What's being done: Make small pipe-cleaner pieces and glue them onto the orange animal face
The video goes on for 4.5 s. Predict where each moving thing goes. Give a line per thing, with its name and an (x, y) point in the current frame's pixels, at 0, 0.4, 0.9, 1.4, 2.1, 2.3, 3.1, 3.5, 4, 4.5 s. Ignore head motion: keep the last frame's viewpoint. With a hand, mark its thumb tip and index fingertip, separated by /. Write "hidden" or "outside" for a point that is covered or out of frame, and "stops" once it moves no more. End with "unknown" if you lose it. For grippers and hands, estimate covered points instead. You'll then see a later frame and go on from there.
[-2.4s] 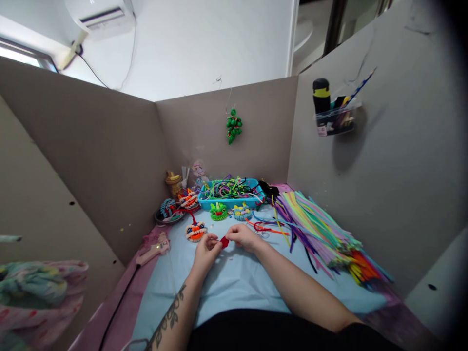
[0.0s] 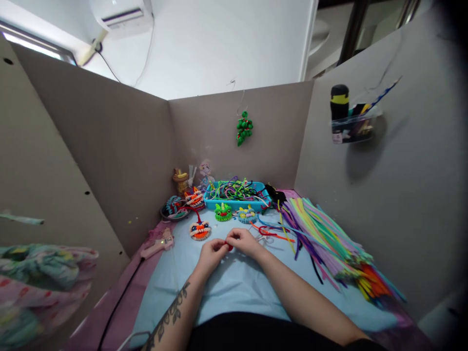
small red pipe-cleaner piece: (230, 247) (221, 238) (224, 237) (221, 235) (223, 241) (222, 242) (194, 219) (194, 221) stops
left hand: (230, 246)/(231, 247) (222, 239)/(223, 240) (222, 237)/(220, 236) (217, 236)/(216, 235) (219, 237)/(220, 237) (221, 239)/(222, 242) (194, 217)/(193, 218) (194, 219)/(193, 221) (192, 222)/(194, 220) (192, 223)/(194, 222)
right hand: (228, 239)/(227, 242) (229, 232)/(229, 236) (227, 238)/(227, 239) (233, 233)/(229, 227) (227, 244)/(225, 237) (226, 245)/(224, 240) stops

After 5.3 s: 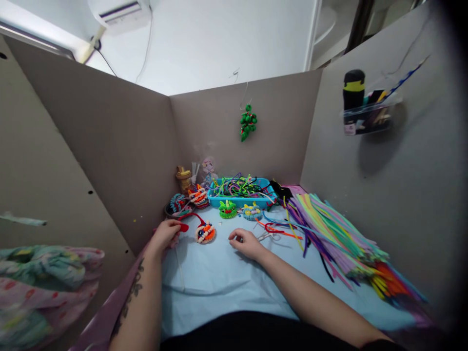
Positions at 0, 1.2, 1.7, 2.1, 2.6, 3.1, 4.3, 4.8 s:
small red pipe-cleaner piece: hidden (189, 239) (137, 250) (133, 256) (135, 243) (194, 239) (230, 228) (233, 228)
pink hot glue gun: (164, 244) (164, 244) (170, 237) (183, 233) (207, 227) (274, 210) (250, 213) (248, 218)
right hand: (233, 242)/(230, 241) (218, 246)/(217, 248) (151, 258)/(152, 257) unknown

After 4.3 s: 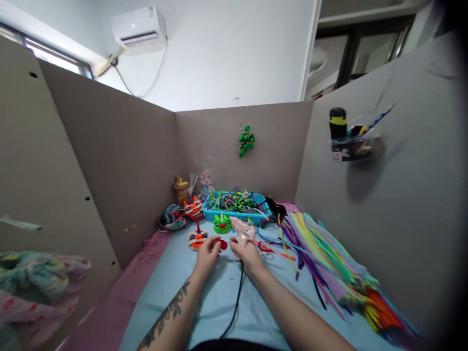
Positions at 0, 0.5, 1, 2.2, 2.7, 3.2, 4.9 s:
small red pipe-cleaner piece: (223, 245) (226, 245) (226, 249) (209, 240) stops
pink hot glue gun: (244, 230) (241, 235) (238, 237) (232, 246) stops
left hand: (221, 243)/(221, 240) (227, 247)/(226, 245) (228, 249)/(228, 248) (209, 238)/(207, 234) (210, 238)/(208, 235) stops
right hand: (230, 243)/(232, 241) (229, 248)/(232, 249) (230, 249)/(232, 251) (226, 254)/(223, 242) unknown

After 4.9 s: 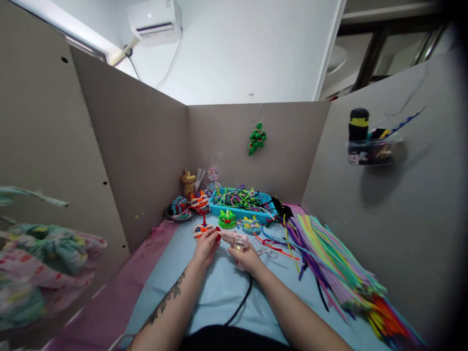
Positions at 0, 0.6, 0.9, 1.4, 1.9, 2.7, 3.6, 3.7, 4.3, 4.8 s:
small red pipe-cleaner piece: (218, 231) (174, 210) (174, 197) (221, 234) (232, 239) (231, 241) stops
pink hot glue gun: (235, 240) (221, 237) (199, 239) (161, 243) stops
left hand: (218, 232)/(216, 230) (175, 209)/(170, 208) (174, 196)/(169, 192) (221, 232)/(219, 230) (228, 236)/(232, 240) (230, 242)/(228, 241) stops
right hand: (230, 249)/(227, 239) (215, 248)/(216, 243) unknown

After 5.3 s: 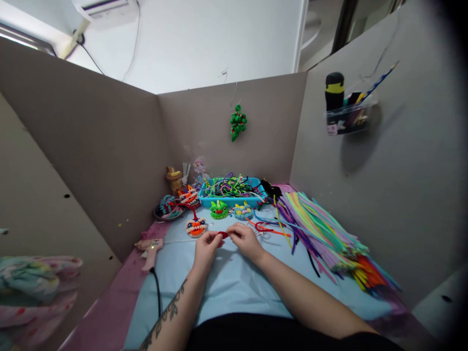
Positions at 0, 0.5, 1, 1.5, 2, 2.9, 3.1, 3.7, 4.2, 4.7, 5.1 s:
right hand: (231, 234)/(226, 236) (231, 234)/(226, 236) (231, 234)/(226, 237) (231, 234)/(225, 237) (232, 230)/(228, 225) (230, 233)/(226, 236) (230, 232)/(226, 237) (227, 235)/(223, 232) stops

